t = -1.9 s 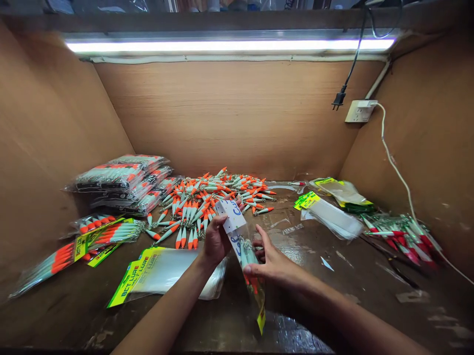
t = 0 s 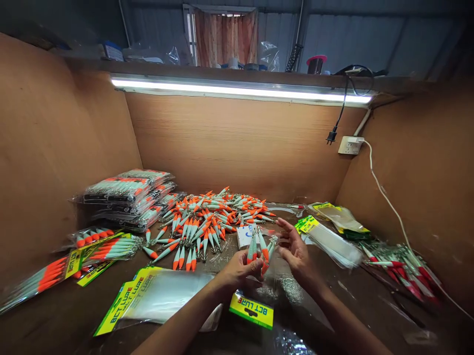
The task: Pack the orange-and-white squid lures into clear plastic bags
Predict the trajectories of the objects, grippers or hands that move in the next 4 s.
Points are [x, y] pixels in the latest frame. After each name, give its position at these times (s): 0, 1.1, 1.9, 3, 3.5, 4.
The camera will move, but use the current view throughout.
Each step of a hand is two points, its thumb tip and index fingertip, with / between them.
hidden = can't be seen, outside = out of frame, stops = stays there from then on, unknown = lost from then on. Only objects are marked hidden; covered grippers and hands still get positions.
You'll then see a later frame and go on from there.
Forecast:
clear bag of squid lures with yellow header: [256, 273] [254, 286] [251, 286] [251, 278] [253, 276] [259, 290]
left hand: [264, 261]/[265, 262] [270, 280]/[266, 252] [268, 275]/[263, 250] [268, 266]/[258, 247] [267, 266]/[258, 244] [268, 276]/[266, 256]
right hand: [279, 249]/[279, 222] [282, 261]/[268, 261] [269, 267]/[268, 269] [267, 264]/[267, 264] [266, 265]/[267, 267] [269, 258]/[269, 262]

